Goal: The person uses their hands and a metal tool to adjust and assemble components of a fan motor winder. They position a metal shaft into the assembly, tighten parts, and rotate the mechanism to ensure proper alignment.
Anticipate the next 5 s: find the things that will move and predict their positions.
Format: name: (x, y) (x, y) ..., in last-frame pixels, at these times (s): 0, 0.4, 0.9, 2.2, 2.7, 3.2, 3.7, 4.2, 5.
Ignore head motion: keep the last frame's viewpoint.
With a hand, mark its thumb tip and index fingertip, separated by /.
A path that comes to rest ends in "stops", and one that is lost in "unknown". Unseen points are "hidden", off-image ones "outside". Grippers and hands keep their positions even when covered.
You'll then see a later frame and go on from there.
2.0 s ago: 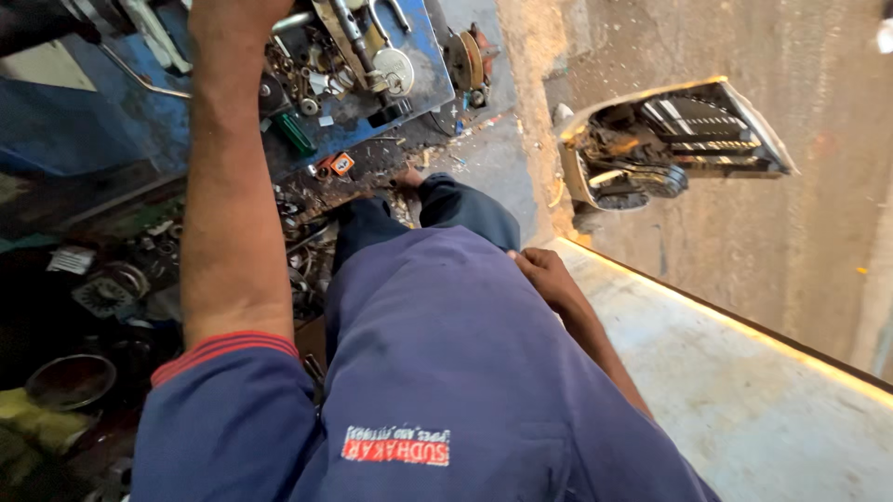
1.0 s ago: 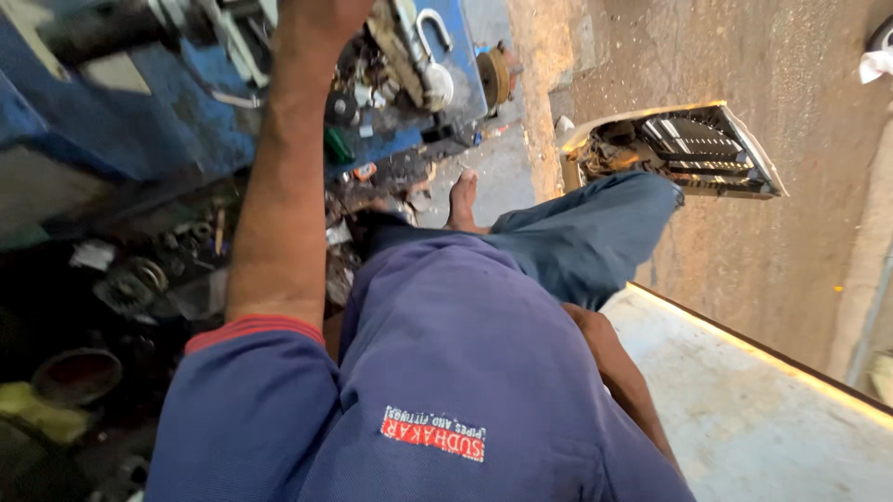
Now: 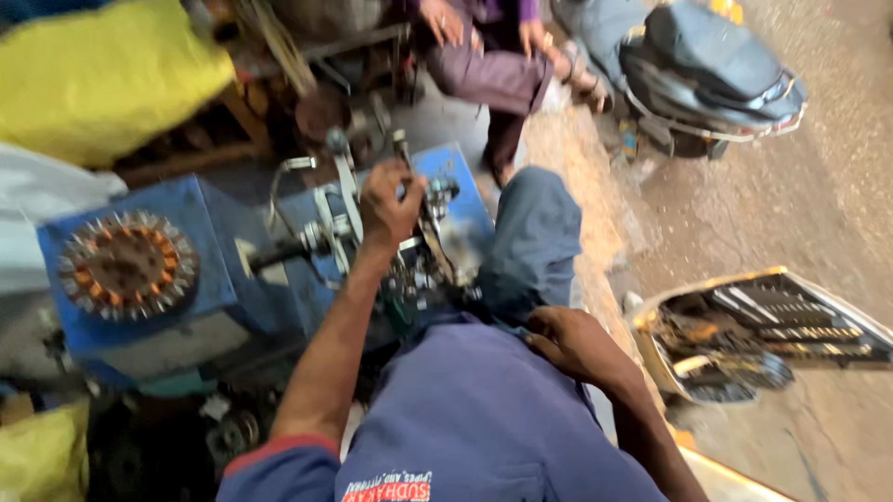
left hand: (422, 179)/(412, 179) (434, 186)/(425, 177) (432, 174)/(427, 168) (418, 195)/(409, 174) (417, 195)/(406, 174) (417, 198)/(406, 177) (419, 200)/(408, 179) (421, 191)/(411, 172) (422, 200)/(410, 181)
right hand: (531, 339)/(530, 323) (434, 248)/(451, 183) (440, 234)/(477, 178) (435, 232)/(479, 169) (434, 234)/(479, 168) (435, 234)/(481, 171) (433, 236)/(475, 177) (438, 233)/(471, 178) (437, 237)/(478, 176)

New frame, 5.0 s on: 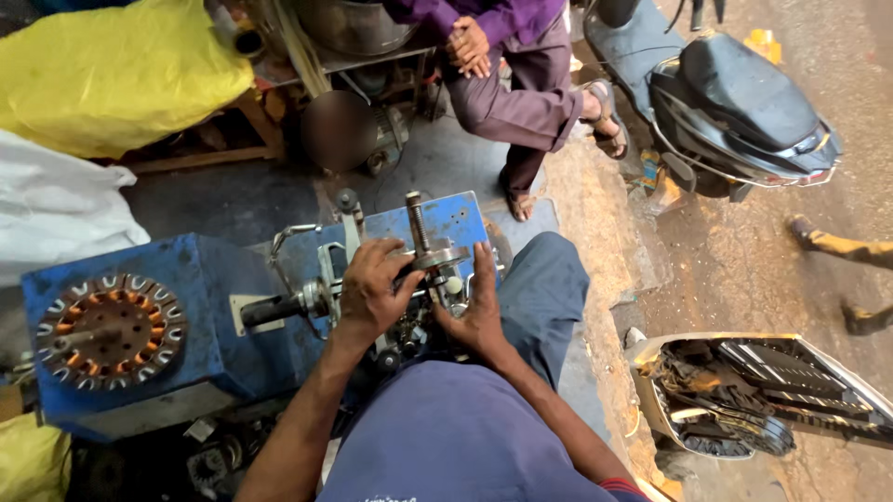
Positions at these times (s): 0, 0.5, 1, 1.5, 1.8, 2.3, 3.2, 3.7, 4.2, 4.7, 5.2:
right hand: (436, 305)/(479, 249) (436, 306)/(477, 245) (434, 308)/(463, 248) (432, 308)/(446, 251) (434, 312)/(472, 255) (433, 313)/(469, 250) (430, 311)/(447, 255) (436, 307)/(474, 244) (434, 307)/(461, 248) (432, 308)/(447, 248) (427, 294)/(461, 237)

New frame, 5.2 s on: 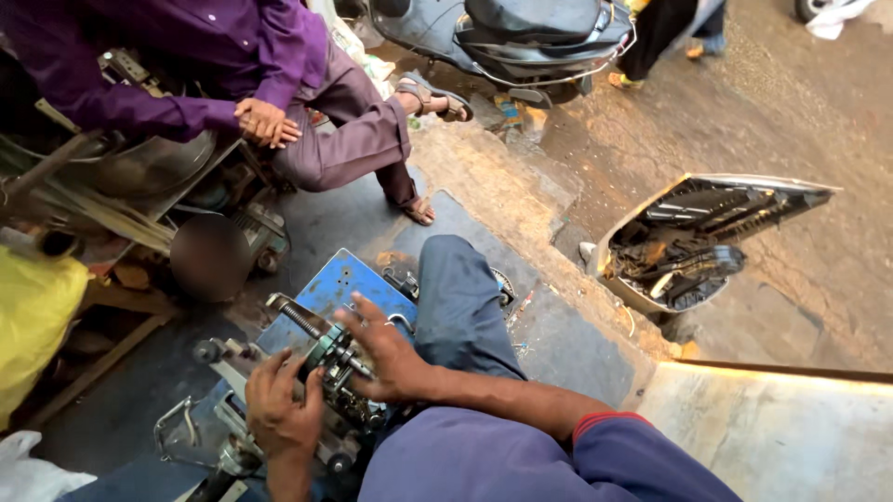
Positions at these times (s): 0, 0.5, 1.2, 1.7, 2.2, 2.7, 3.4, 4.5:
left hand: (319, 370)/(300, 355) (326, 371)/(307, 361) (333, 375)/(312, 365) (338, 381)/(318, 373) (325, 370)/(304, 361) stops
right hand: (354, 378)/(345, 313) (364, 372)/(359, 307) (370, 377)/(364, 308) (370, 377)/(345, 327) (361, 375)/(356, 306) (373, 381)/(368, 307) (369, 375)/(355, 310) (364, 377)/(363, 301)

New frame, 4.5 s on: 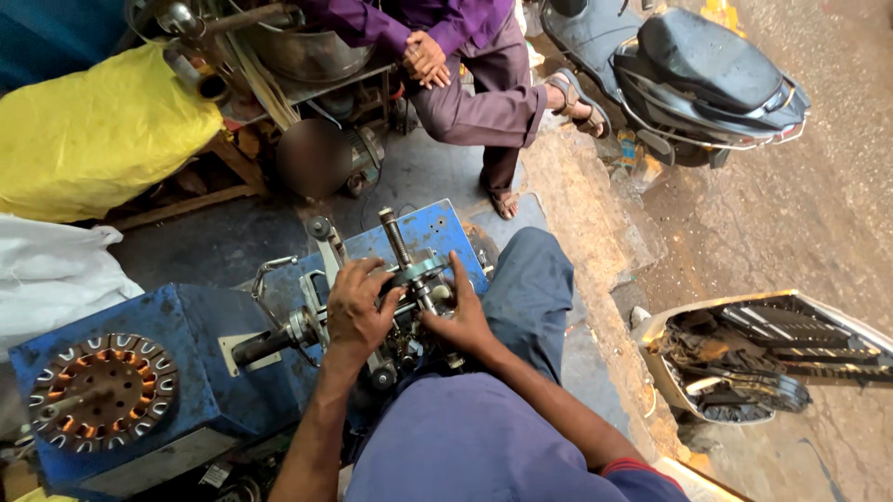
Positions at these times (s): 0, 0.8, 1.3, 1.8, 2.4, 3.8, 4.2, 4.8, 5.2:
right hand: (422, 314)/(452, 249) (425, 314)/(444, 254) (421, 314)/(451, 251) (423, 312)/(441, 248) (427, 314)/(434, 256) (427, 317)/(445, 253) (424, 314)/(442, 250) (431, 312)/(462, 249) (432, 312)/(442, 251)

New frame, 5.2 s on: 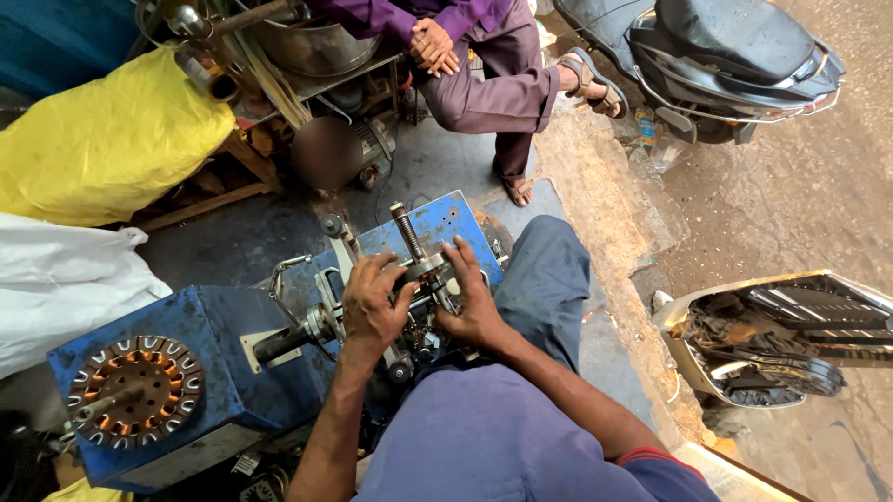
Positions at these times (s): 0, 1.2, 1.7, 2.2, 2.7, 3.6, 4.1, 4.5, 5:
right hand: (441, 308)/(449, 246) (434, 305)/(449, 245) (435, 309)/(450, 241) (421, 307)/(435, 243) (432, 313)/(452, 243) stops

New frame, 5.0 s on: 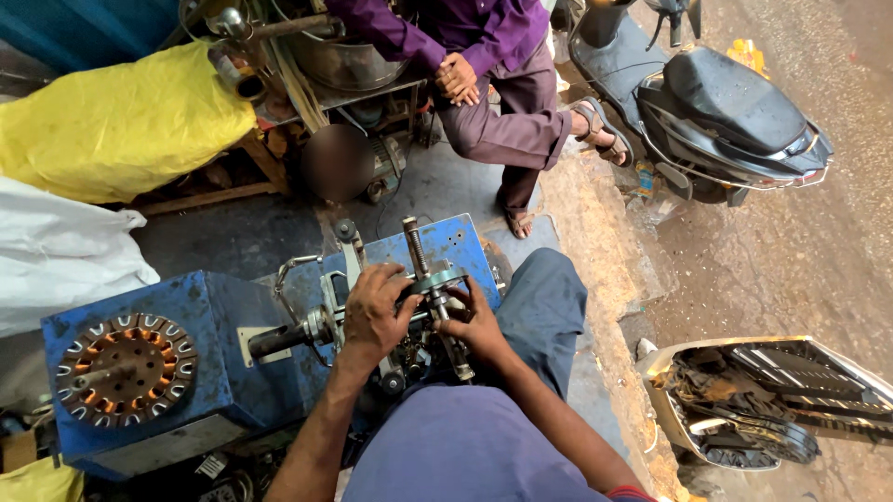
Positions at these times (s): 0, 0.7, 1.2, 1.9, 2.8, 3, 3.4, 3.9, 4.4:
left hand: (417, 299)/(407, 282) (416, 298)/(405, 280) (415, 301)/(404, 282) (416, 300)/(406, 284) (418, 298)/(407, 280) (417, 297)/(407, 279) (412, 302)/(405, 284) (414, 304)/(405, 286) (397, 292)/(387, 287)
right hand: (438, 327)/(466, 270) (438, 324)/(468, 268) (432, 324)/(441, 268) (431, 321)/(435, 269) (441, 320)/(467, 257) (445, 325)/(470, 264) (431, 334)/(424, 287) (438, 329)/(462, 271) (458, 300)/(473, 265)

